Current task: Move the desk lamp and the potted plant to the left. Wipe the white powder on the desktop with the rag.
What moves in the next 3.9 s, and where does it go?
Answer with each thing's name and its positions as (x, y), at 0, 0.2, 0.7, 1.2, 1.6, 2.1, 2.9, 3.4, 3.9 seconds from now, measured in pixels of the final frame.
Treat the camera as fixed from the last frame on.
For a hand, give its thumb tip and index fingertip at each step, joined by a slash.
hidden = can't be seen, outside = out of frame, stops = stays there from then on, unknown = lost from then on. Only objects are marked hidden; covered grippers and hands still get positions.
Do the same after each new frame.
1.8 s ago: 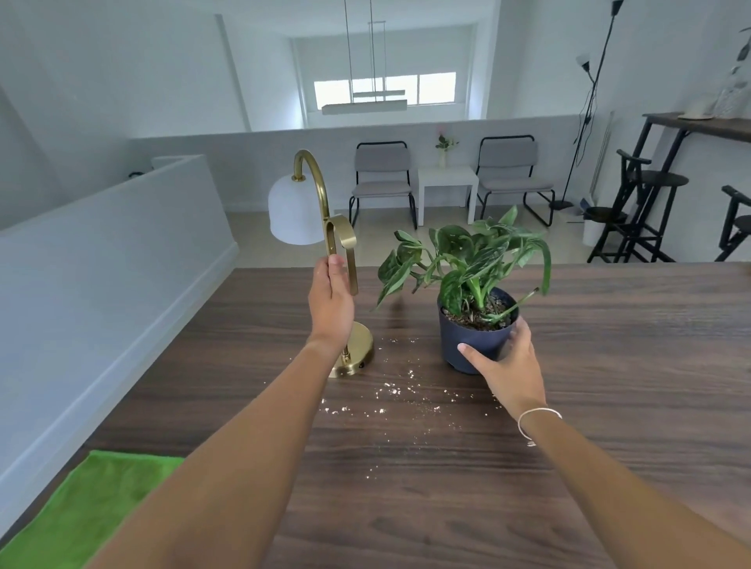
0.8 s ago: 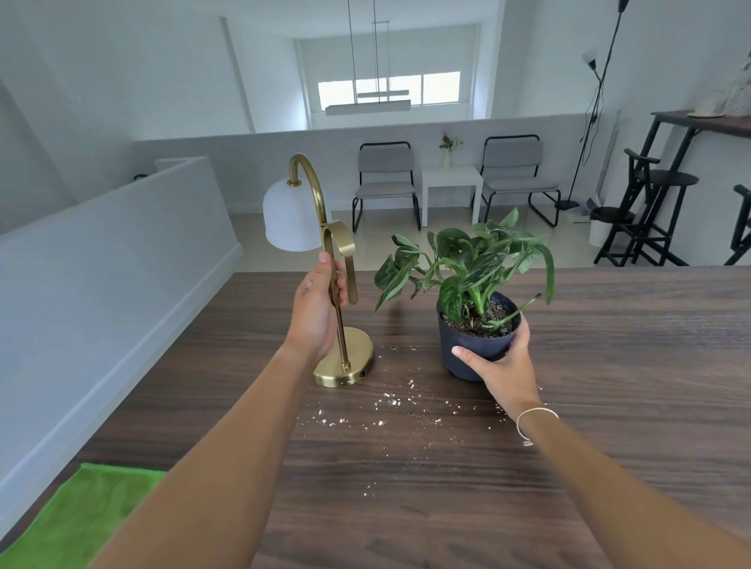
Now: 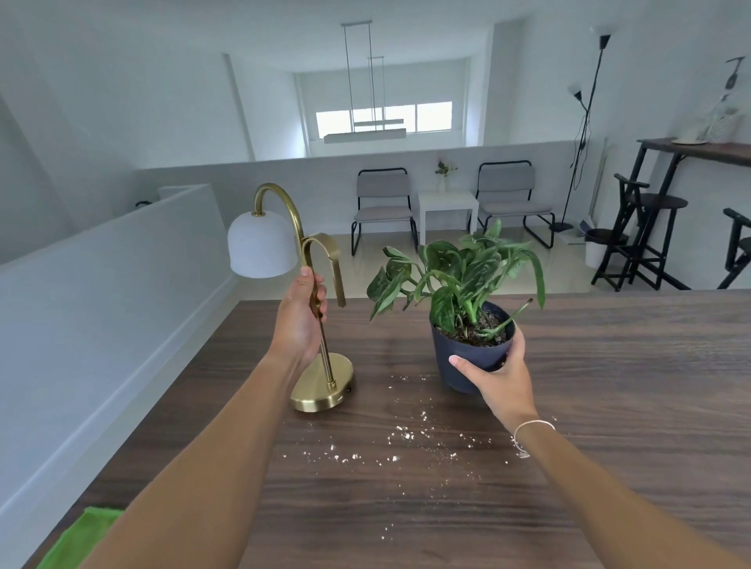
brass desk lamp with white shade: (315, 299) (289, 280) (240, 257) (234, 262) stops
leafy plant in dark blue pot: (467, 313) (442, 297) (366, 273) (336, 273) (329, 276) stops
left hand: (304, 267)/(323, 284) (283, 248)/(298, 265) (236, 231)/(248, 246) (229, 242)/(240, 253) (223, 240)/(235, 252) (222, 243)/(237, 251) (200, 294)/(210, 294) (155, 374)/(165, 365) (69, 525)/(77, 502)
right hand: (449, 360)/(499, 315) (424, 344)/(473, 298) (349, 309)/(391, 273) (318, 306)/(364, 272) (309, 310)/(358, 275) (302, 307)/(354, 273) (316, 331)/(362, 295) (296, 388)/(325, 350) (249, 488)/(265, 505)

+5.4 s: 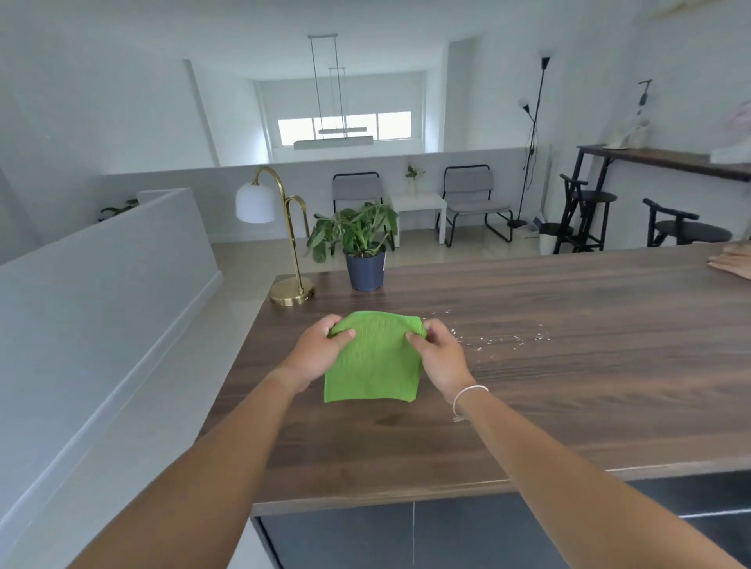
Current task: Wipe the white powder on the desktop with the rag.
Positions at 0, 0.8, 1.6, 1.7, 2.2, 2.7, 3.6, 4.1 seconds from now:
green folded rag: (374, 357) (509, 377) (537, 372) (540, 364) (500, 365) (505, 343) (429, 344) (479, 344)
left hand: (353, 329)/(355, 329) (486, 338)/(483, 334) (363, 334)/(357, 326) (346, 340)/(340, 331) (341, 344)/(334, 336) stops
right hand: (410, 336)/(416, 343) (546, 333)/(545, 333) (493, 343)/(542, 334) (497, 339)/(538, 327) (468, 342)/(466, 325) (474, 324)/(474, 309) (405, 325)/(396, 313) (449, 324)/(440, 312)

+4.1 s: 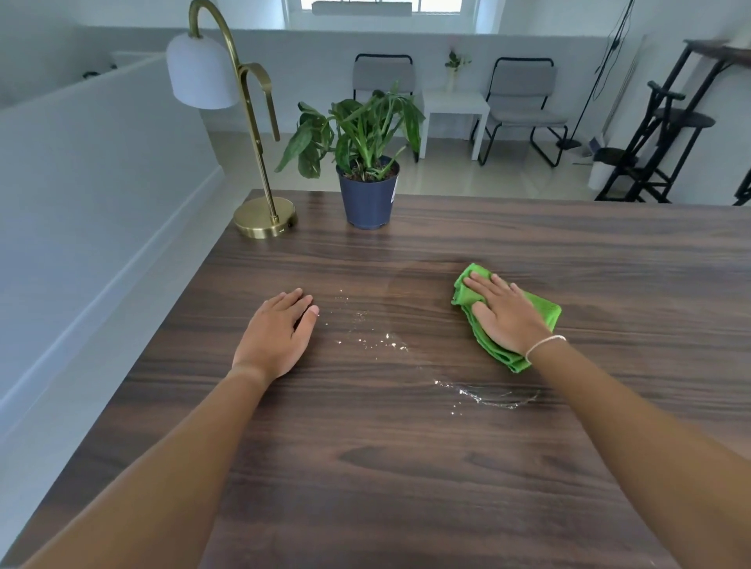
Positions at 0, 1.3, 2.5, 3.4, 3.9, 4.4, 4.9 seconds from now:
green folded rag: (506, 318) (386, 347) (449, 370) (552, 403) (482, 343) (554, 344) (361, 329)
left hand: (312, 309)/(309, 294) (243, 320)/(246, 299) (334, 325)/(334, 302) (364, 344)/(359, 314) (362, 347)/(357, 314) (356, 334)/(350, 305) (242, 307)/(245, 282)
right hand: (474, 301)/(464, 276) (361, 349)/(334, 318) (400, 362)/(400, 322) (505, 404)/(485, 349) (441, 334)/(437, 300) (510, 328)/(508, 296) (316, 323)/(315, 292)

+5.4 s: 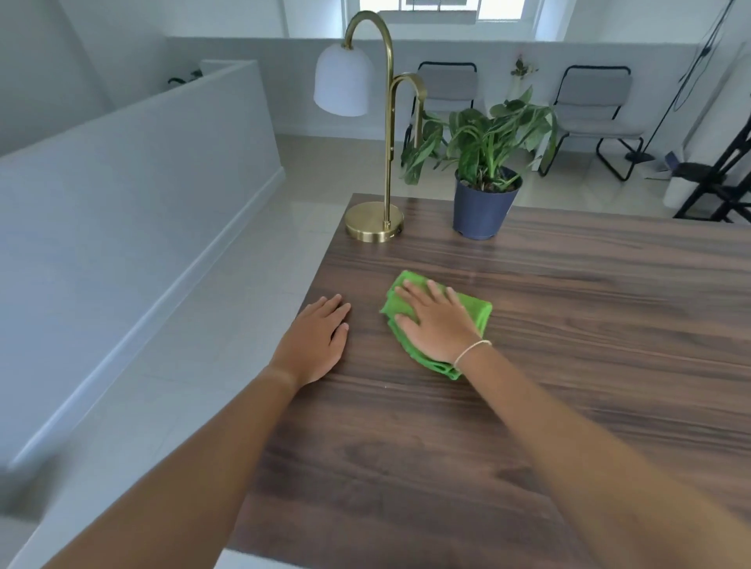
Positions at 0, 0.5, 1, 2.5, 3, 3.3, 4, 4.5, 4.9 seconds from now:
green folded rag: (437, 323) (516, 372) (510, 466) outside (672, 354) (660, 404) (490, 314) (444, 334) (463, 328)
left hand: (345, 322)/(347, 299) (331, 369)/(328, 338) (347, 375)/(348, 342) (476, 389)/(472, 354) (488, 390)/(477, 352) (473, 380)/(466, 344) (387, 349)/(379, 317) (409, 325)/(401, 295) (519, 341)/(500, 303)
right hand: (396, 313)/(395, 284) (468, 356)/(461, 322) (464, 462)/(436, 397) (719, 513)/(653, 429) (617, 332)/(613, 303) (607, 395)/(570, 350) (448, 301)/(448, 275) (504, 317)/(503, 294) (569, 349)/(573, 317)

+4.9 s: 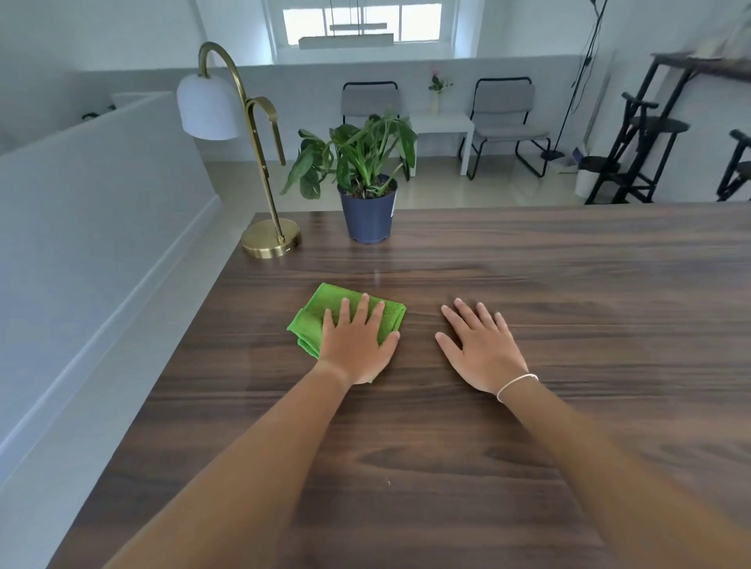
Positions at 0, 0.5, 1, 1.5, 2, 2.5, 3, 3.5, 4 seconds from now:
green folded rag: (347, 326) (311, 299) (210, 358) (287, 432) (223, 409) (245, 499) (308, 378) stops
left hand: (395, 331)/(381, 298) (353, 294)/(350, 272) (264, 350)/(256, 318) (356, 446)/(341, 387) (287, 402)/(275, 362) (323, 502)/(303, 428) (365, 373)/(351, 337) (225, 379)/(220, 349) (202, 393)/(199, 362)
right hand: (439, 332)/(445, 303) (440, 331)/(444, 301) (440, 333)/(445, 304) (443, 338)/(446, 310) (443, 337)/(445, 310) (443, 338)/(445, 310) (443, 336)/(445, 308) (417, 338)/(424, 310) (260, 392)/(270, 350)

